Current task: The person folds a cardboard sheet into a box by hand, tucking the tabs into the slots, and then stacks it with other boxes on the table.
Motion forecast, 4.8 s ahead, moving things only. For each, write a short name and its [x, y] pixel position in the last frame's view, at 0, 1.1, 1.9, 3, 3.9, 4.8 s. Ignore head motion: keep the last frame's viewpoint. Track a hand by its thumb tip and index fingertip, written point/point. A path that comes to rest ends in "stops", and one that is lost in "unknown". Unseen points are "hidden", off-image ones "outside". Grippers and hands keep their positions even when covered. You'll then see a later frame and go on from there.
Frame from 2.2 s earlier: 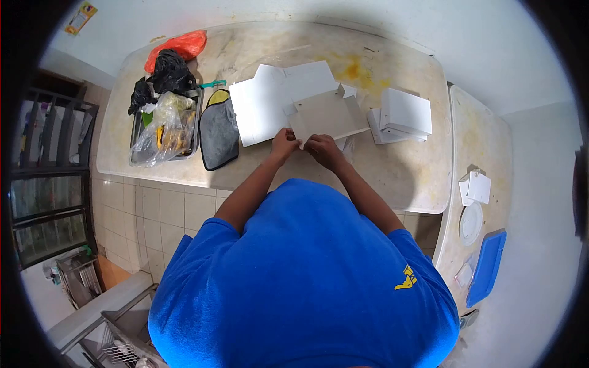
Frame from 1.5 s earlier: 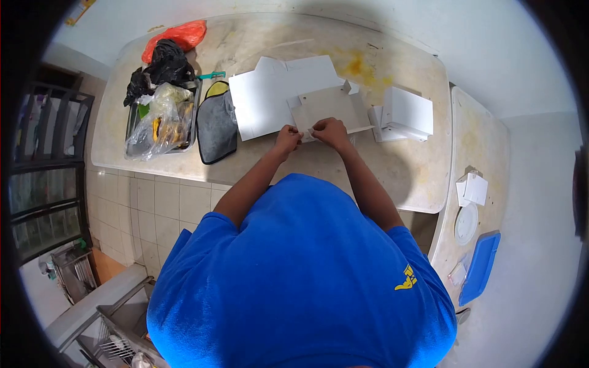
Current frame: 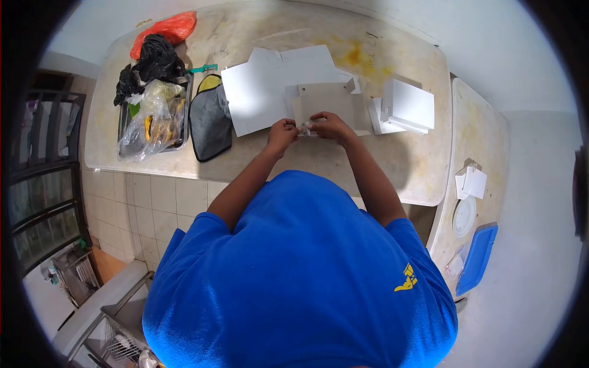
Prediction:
white and grey cardboard folding box: [329, 109] [339, 124] [334, 125] [322, 118] [313, 113] [309, 113]
left hand: [302, 128]/[297, 124] [305, 124]/[300, 117] [299, 122]/[293, 121] [337, 150]/[336, 148] [331, 134]/[322, 136] [327, 134]/[321, 136]
right hand: [308, 127]/[311, 121] [304, 123]/[306, 125] [306, 148]/[308, 138] [338, 148]/[340, 149] [334, 139]/[331, 142] [329, 138]/[327, 140]

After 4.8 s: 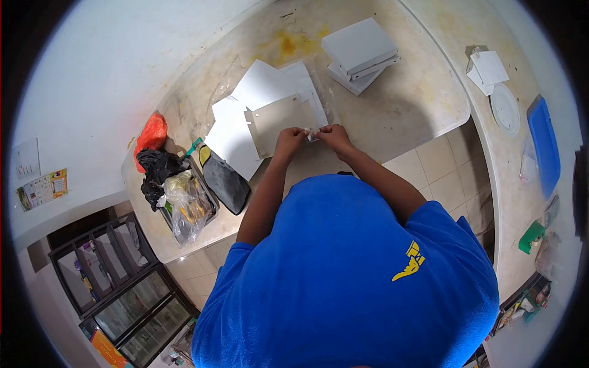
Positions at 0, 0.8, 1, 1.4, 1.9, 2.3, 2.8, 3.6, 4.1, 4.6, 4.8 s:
white and grey cardboard folding box: [281, 126] [278, 126] [278, 126] [271, 121] [279, 119] [291, 118] [293, 110] [292, 109] [292, 109] [282, 112] [286, 112]
left hand: [307, 131]/[306, 136] [308, 133]/[305, 134] [309, 132]/[306, 133] [301, 141]/[297, 134] [296, 152]/[295, 149] [287, 149]/[288, 147] [285, 142]/[287, 138] [279, 137]/[280, 135] [295, 134]/[297, 133] [308, 140]/[305, 136] [258, 126]/[248, 124]
right hand: [313, 133]/[316, 134] [315, 136]/[316, 133] [314, 134]/[315, 128] [308, 139]/[309, 124] [301, 143]/[299, 141] [298, 145]/[299, 144] [297, 135]/[296, 136] [321, 123]/[322, 119] [328, 125]/[327, 117] [316, 111]/[319, 108] [321, 106]/[323, 104]

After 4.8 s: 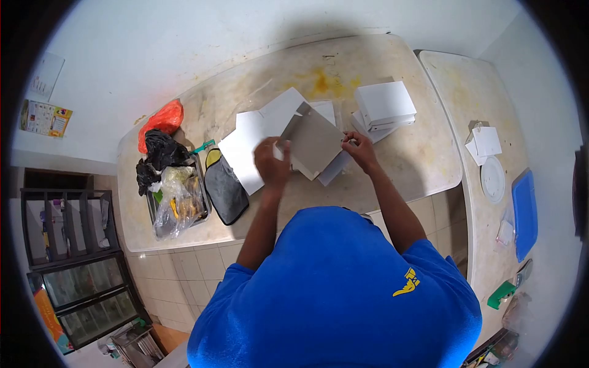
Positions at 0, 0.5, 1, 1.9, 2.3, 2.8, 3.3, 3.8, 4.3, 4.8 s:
white and grey cardboard folding box: [312, 141] [302, 159] [305, 179] [298, 145] [303, 156] [321, 171] [340, 177] [341, 178] [343, 181] [345, 183]
left hand: [288, 144]/[279, 140] [271, 136]/[276, 142] [262, 138]/[288, 145] [274, 140]/[272, 138] [283, 156]/[281, 149] [303, 178]/[302, 173] [316, 195]/[314, 180] [313, 194]/[309, 189] [314, 192]/[311, 188] [315, 193]/[315, 190]
right hand: [343, 145]/[345, 143] [340, 152]/[336, 146] [334, 160]/[324, 153] [326, 144]/[328, 123] [325, 162]/[321, 148] [330, 172]/[330, 163] [314, 185]/[318, 184] [322, 187]/[324, 181] stops

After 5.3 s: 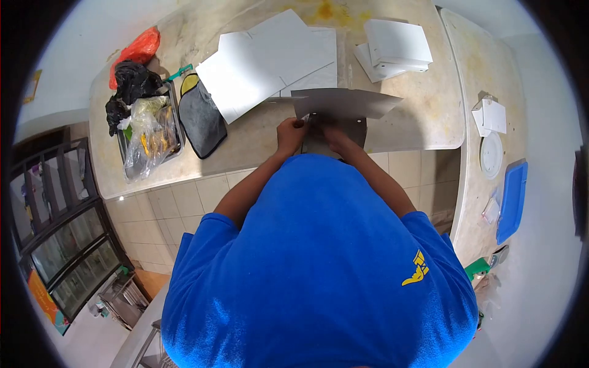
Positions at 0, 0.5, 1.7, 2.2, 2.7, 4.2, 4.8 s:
white and grey cardboard folding box: [338, 120] [331, 122] [332, 109] [334, 114] [333, 114] [323, 109] [342, 118]
left hand: [308, 123]/[303, 123] [304, 117]/[300, 119] [354, 118]/[343, 125] [354, 128]/[348, 127] [350, 126]/[348, 127] [347, 136]/[343, 128] [341, 157]/[342, 152]
right hand: [314, 121]/[311, 117] [308, 121]/[303, 121] [360, 135]/[360, 132] [358, 135]/[356, 135] [357, 135]/[354, 134] [354, 134]/[353, 129] [353, 151]/[350, 149]

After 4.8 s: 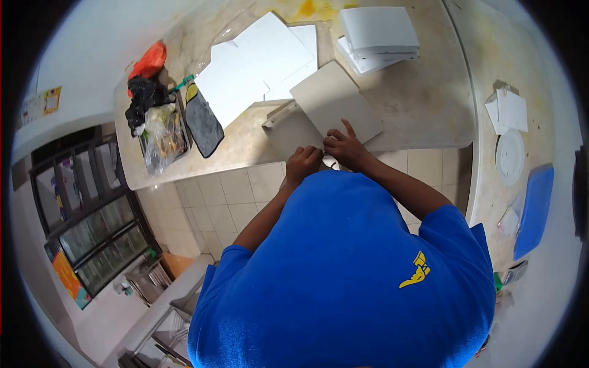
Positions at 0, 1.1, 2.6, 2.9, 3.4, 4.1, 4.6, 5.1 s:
white and grey cardboard folding box: [319, 118] [332, 106] [316, 110] [289, 107] [265, 89] [265, 89] [270, 102] [268, 105]
left hand: [320, 157]/[319, 153] [299, 112]/[290, 110] [284, 86]/[293, 90] [251, 89]/[260, 97] [211, 91]/[222, 77] [210, 78]/[223, 59] [232, 73]/[242, 73] [239, 80]/[236, 70]
right hand: [331, 151]/[329, 149] [364, 125]/[360, 119] [353, 86]/[342, 83] [303, 75]/[308, 84] [300, 39]/[286, 38] [285, 48]/[284, 35] [279, 55]/[280, 57] [278, 63]/[279, 53]

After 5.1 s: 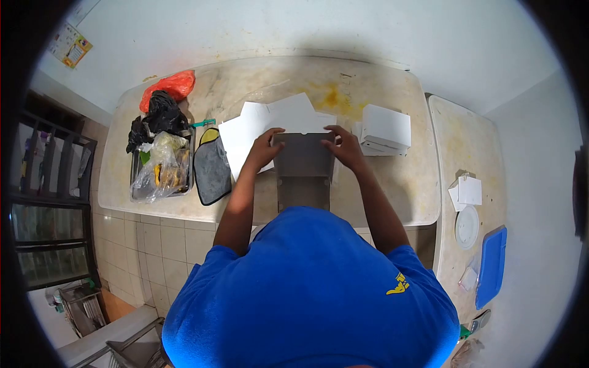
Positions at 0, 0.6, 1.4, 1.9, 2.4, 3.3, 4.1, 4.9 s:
left hand: [286, 143]/[284, 134] [282, 156]/[281, 143] [292, 150]/[298, 136] [294, 151]/[301, 144] [288, 154]/[298, 145] [286, 162]/[285, 147] [294, 134]/[290, 130] [282, 156]/[279, 149]
right hand: [325, 141]/[326, 133] [325, 152]/[318, 139] [324, 152]/[316, 138] [320, 151]/[318, 141] [334, 152]/[328, 145] [322, 162]/[321, 150] [325, 142]/[332, 127] [309, 140]/[304, 131]

